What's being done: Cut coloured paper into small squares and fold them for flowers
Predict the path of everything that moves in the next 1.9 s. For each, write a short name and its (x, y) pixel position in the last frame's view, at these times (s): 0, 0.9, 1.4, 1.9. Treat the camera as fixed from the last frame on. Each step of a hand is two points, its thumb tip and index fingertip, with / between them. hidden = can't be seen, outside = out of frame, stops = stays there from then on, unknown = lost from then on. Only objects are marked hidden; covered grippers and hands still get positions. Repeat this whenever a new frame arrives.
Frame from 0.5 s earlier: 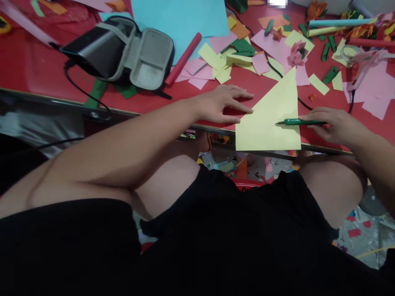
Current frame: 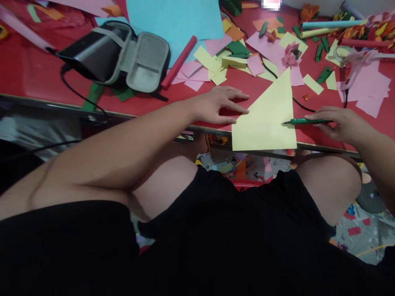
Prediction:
green utility knife: (307, 122) (333, 119) (337, 120) (337, 120)
large yellow paper sheet: (270, 117) (269, 117) (268, 112) (276, 105)
left hand: (235, 122)/(247, 115) (236, 121)/(247, 115) (252, 117)/(261, 110) (254, 117)/(262, 107)
right hand: (317, 122)/(304, 120) (336, 124)/(329, 115) (266, 139)/(264, 145) (271, 154)/(265, 158)

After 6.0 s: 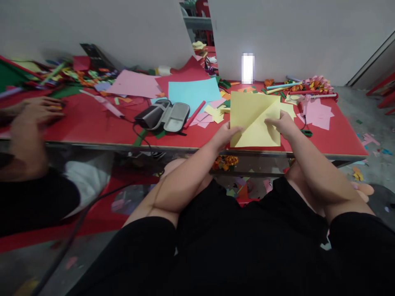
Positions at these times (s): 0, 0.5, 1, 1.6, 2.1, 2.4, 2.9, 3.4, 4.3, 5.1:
large yellow paper sheet: (255, 119) (256, 124) (259, 120) (259, 108) (257, 107) (257, 118) (256, 121) (258, 122) (256, 122) (252, 138)
left hand: (244, 128)/(241, 123) (240, 125)/(239, 123) (247, 144)/(241, 102) (242, 121)/(236, 123) (244, 118)/(227, 102) (242, 119)/(240, 114) (242, 117)/(239, 118) (244, 117)/(239, 120) (242, 115)/(238, 120) (229, 136)/(233, 140)
right hand: (262, 121)/(266, 115) (266, 127)/(267, 119) (266, 128)/(269, 123) (273, 120)/(273, 117) (275, 116)/(282, 97) (270, 119)/(274, 113) (269, 121)/(273, 115) (270, 119)/(274, 116) (272, 117)/(275, 115) unknown

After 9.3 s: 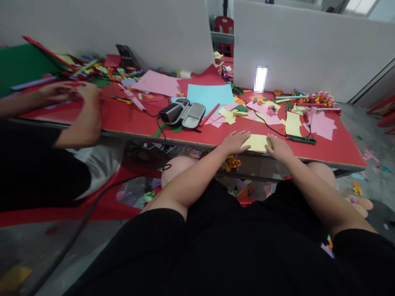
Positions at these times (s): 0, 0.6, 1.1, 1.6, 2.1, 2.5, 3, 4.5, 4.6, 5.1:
large yellow paper sheet: (257, 143) (258, 144) (261, 144) (265, 133) (266, 136) (270, 135) (266, 127) (268, 140) stops
left hand: (249, 146)/(251, 135) (249, 148)/(251, 135) (250, 141)/(250, 139) (258, 135)/(258, 133) (261, 137)/(258, 140) (254, 142)/(261, 125) (262, 135)/(250, 133) unknown
right hand: (266, 145)/(266, 136) (263, 146)/(265, 136) (270, 137)/(271, 126) (273, 129)/(275, 124) (266, 135)/(268, 130) (269, 135)/(271, 130) (279, 127)/(271, 126) (271, 132)/(276, 136) (271, 131)/(276, 136) (273, 130)/(277, 133)

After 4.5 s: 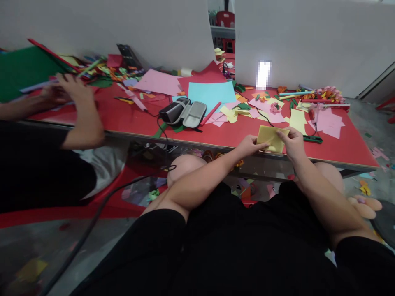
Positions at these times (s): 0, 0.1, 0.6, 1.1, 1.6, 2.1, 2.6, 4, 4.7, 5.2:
large yellow paper sheet: (272, 139) (272, 139) (274, 138) (273, 138) (275, 138) (265, 133) (265, 129) (263, 131) (262, 136) (265, 134)
right hand: (274, 131)/(280, 135) (275, 130)/(280, 134) (277, 128)/(281, 132) (276, 128)/(281, 132) (277, 129)/(281, 132) (263, 143)/(266, 139) (265, 139)/(269, 139) (261, 144)/(264, 142) (267, 137)/(268, 133) (272, 133)/(276, 135)

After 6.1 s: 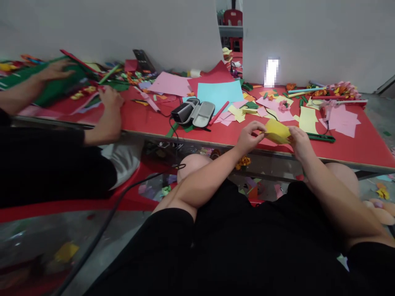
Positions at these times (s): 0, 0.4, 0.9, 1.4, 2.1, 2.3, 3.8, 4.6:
green utility knife: (320, 137) (320, 137) (313, 139) (311, 131) (281, 128) (279, 131) (273, 134) (281, 135)
large yellow paper sheet: (278, 132) (277, 141) (273, 137) (271, 142) (268, 141) stops
yellow paper strip: (308, 120) (308, 120) (308, 120) (309, 118) (296, 121) stops
left hand: (270, 133)/(265, 135) (265, 146)/(270, 146) (267, 141)/(265, 137) (264, 146)/(265, 133) (261, 146)/(263, 133) stops
right hand: (285, 129)/(285, 131) (281, 129)/(286, 126) (311, 135)/(323, 135) (314, 137)/(314, 127) (285, 138)/(281, 132) (282, 137)/(279, 136) (279, 141)/(271, 138) (287, 141)/(280, 139)

